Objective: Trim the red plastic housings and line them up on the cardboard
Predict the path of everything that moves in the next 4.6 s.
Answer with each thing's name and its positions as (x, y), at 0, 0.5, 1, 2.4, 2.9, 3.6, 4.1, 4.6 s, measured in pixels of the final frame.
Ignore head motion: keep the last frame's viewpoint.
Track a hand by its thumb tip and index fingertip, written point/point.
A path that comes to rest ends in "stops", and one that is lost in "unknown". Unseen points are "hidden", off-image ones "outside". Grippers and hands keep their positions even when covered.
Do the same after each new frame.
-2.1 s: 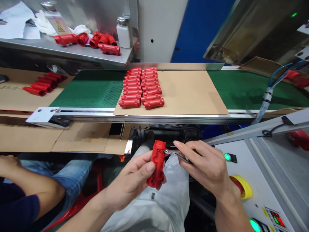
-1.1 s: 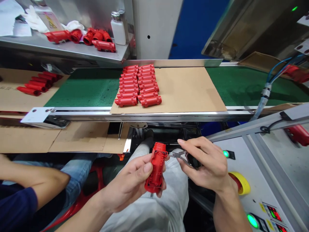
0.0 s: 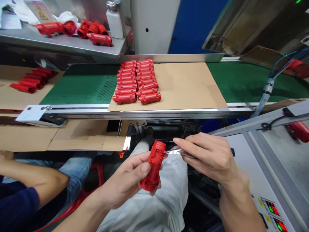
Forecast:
red plastic housing: (154, 166) (153, 167) (154, 165) (155, 163) stops
small metal cutters: (178, 152) (179, 153) (176, 153) (171, 161) stops
left hand: (149, 163)/(163, 167) (149, 163)/(162, 167) (151, 165)/(161, 165) (163, 174)/(162, 156) (162, 175)/(162, 156) (163, 174)/(163, 157) (165, 175)/(165, 158) (164, 174)/(164, 155)
right hand: (183, 149)/(175, 141) (184, 152)/(176, 140) (182, 152)/(174, 140) (176, 161)/(170, 147) stops

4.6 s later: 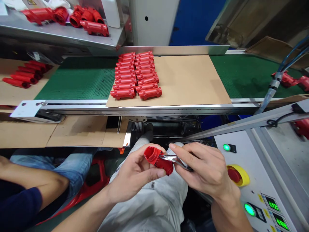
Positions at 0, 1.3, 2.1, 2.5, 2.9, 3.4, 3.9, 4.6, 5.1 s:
small metal cutters: (174, 159) (205, 137) (168, 173) (167, 174) (169, 175) (169, 175) (171, 176) (171, 172) (170, 171)
left hand: (166, 172)/(166, 153) (162, 171)/(170, 151) (165, 163)/(155, 158) (167, 170)/(156, 163) (168, 172)/(157, 165) (168, 171)/(158, 166) (169, 172)/(159, 167) (169, 171)/(161, 163) (167, 167)/(160, 162)
right hand: (179, 160)/(173, 147) (191, 138)/(191, 134) (175, 185)/(169, 162) (176, 182)/(168, 163) (177, 181)/(168, 165) (178, 180)/(169, 165) (178, 178)/(169, 164) (178, 176)/(169, 162) (177, 175)/(169, 161)

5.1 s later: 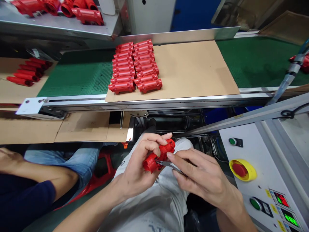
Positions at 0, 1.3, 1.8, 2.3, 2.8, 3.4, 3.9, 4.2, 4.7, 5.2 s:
small metal cutters: (171, 166) (168, 160) (208, 152) (201, 151) (207, 146) (183, 162) (180, 164) (180, 163) stops
left hand: (169, 162)/(160, 157) (165, 160)/(159, 154) (168, 162)/(155, 152) (166, 164)/(147, 159) (167, 159)/(170, 155) (161, 156)/(170, 144) (159, 156)/(170, 142) (160, 156)/(172, 143) stops
right hand: (179, 170)/(169, 156) (179, 164)/(169, 152) (201, 162)/(195, 143) (193, 163)/(189, 155) (198, 155)/(194, 132) (186, 168)/(182, 143) (182, 166)/(178, 145) (181, 163)/(178, 145) (180, 161)/(174, 144) (180, 159)/(173, 145)

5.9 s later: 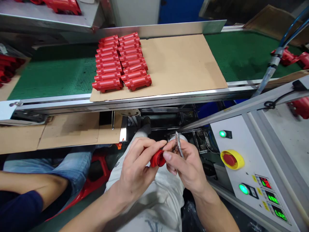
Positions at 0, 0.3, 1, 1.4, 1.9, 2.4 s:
red plastic housing: (157, 158) (156, 157) (157, 158) (157, 158) (157, 158) (146, 146)
small metal cutters: (179, 145) (181, 148) (175, 159) (175, 158) (175, 156) (188, 144)
left hand: (156, 153)/(166, 143) (157, 151)/(166, 141) (156, 151)/(166, 141) (155, 152)/(166, 141) (157, 155)/(167, 143) (157, 149)/(156, 143)
right hand: (165, 154)/(165, 152) (163, 155)/(163, 153) (176, 159)/(171, 142) (175, 157)/(170, 142) (173, 158)/(168, 145) (179, 146)/(176, 140)

